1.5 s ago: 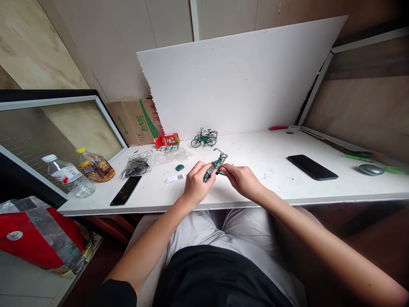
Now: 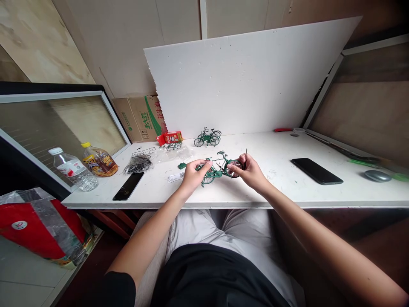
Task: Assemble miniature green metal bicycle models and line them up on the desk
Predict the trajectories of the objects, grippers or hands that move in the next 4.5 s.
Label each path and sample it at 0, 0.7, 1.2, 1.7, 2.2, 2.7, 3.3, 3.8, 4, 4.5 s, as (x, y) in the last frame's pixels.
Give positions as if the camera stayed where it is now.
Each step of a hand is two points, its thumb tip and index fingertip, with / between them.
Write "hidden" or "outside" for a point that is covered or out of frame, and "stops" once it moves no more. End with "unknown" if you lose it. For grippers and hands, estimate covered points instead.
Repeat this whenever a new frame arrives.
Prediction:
green miniature bicycle: (217, 169) (217, 170) (217, 171) (218, 173) stops
thin dark metal tool: (246, 157) (244, 158) (242, 159) (240, 161) (237, 163) (237, 163) (236, 164) hidden hidden hidden
left hand: (213, 162)/(212, 164) (212, 163)/(211, 169) (214, 163)/(212, 170) (215, 164)/(213, 172) (215, 166)/(215, 171) (216, 167)/(217, 172) (217, 169)/(215, 174) (218, 171)/(217, 175) (218, 171)/(217, 175) (218, 168)/(218, 172)
right hand: (229, 164)/(244, 163) (228, 166)/(243, 165) (228, 166)/(242, 166) (226, 168)/(240, 169) (226, 168)/(238, 171) (226, 168)/(238, 171) (225, 169)/(237, 172) (225, 169)/(236, 175) (225, 169)/(235, 174) (228, 168)/(234, 164)

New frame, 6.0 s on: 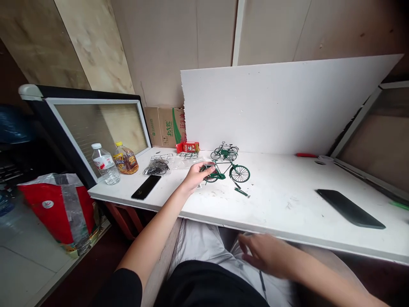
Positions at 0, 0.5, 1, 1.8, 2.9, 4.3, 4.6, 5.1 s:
green miniature bicycle: (224, 171) (218, 159) (215, 152) (240, 178) (230, 172) (240, 170) (241, 169) (238, 164)
left hand: (216, 168)/(214, 164) (207, 158)/(206, 155) (203, 152)/(201, 147) (222, 169)/(216, 162) (221, 170)/(226, 168) (220, 174)/(216, 173) (219, 168)/(213, 169) (226, 175)/(220, 167)

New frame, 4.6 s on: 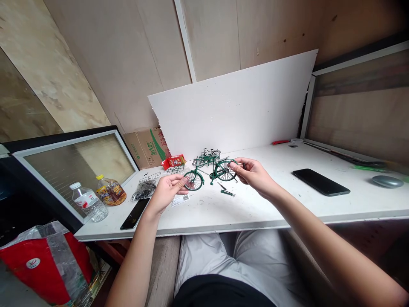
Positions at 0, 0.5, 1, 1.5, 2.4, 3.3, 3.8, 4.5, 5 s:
green miniature bicycle: (210, 173) (207, 169) (204, 175) (199, 172) (205, 179) (215, 182) (234, 159) (241, 151) (239, 152)
left hand: (190, 178)/(189, 179) (198, 182)/(195, 176) (198, 180)/(201, 181) (194, 176)/(196, 176) (200, 186)/(199, 180) (198, 183)/(198, 181) (203, 189)/(203, 192) (204, 194)/(207, 198) (200, 202)/(206, 201)
right hand: (230, 163)/(233, 170) (230, 160)/(229, 165) (226, 166)/(220, 166) (226, 166)/(225, 171) (222, 177)/(222, 173) (229, 171)/(230, 177) (251, 161)/(251, 165) (255, 151)/(254, 151) (250, 149)/(248, 148)

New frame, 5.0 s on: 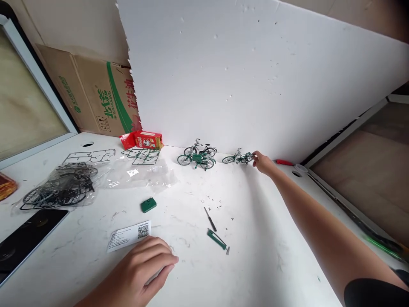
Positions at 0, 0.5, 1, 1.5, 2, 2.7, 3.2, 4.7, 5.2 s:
black miniature bicycle: (201, 150) (201, 150) (201, 150) (201, 150) (201, 150) (207, 132) (165, 211) (167, 288) (161, 290)
left hand: (167, 262)/(178, 264) (167, 260)/(178, 264) (167, 262)/(177, 264) (168, 261)/(178, 264) (167, 262)/(176, 266) (165, 258)/(174, 258) (181, 237)/(175, 197) (168, 298)/(173, 248) (152, 285)/(163, 256)
right hand: (254, 160)/(251, 157) (252, 157)/(251, 157) (251, 159)/(252, 157) (247, 159)/(254, 152) (210, 149)/(210, 142) (216, 136)/(221, 136) (177, 218)/(185, 213) (225, 235)/(224, 239) (221, 228)/(223, 227)

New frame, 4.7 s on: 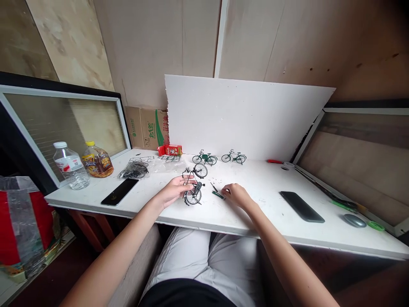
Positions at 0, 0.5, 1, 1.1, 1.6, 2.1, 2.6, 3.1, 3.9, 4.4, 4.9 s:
black miniature bicycle: (194, 183) (192, 182) (199, 183) (199, 184) (201, 187) (202, 188) (205, 189) (205, 185) stops
left hand: (195, 187)/(195, 178) (188, 185)/(192, 177) (198, 188)/(199, 177) (199, 188)/(200, 178) (201, 191)/(202, 182) (204, 191)/(203, 183) (207, 194)/(204, 181) (207, 192)/(207, 181) stops
right hand: (224, 192)/(224, 196) (221, 190)/(223, 192) (223, 174)/(223, 180) (221, 174)/(221, 179) (217, 175)/(217, 180) (208, 183)/(210, 187) stops

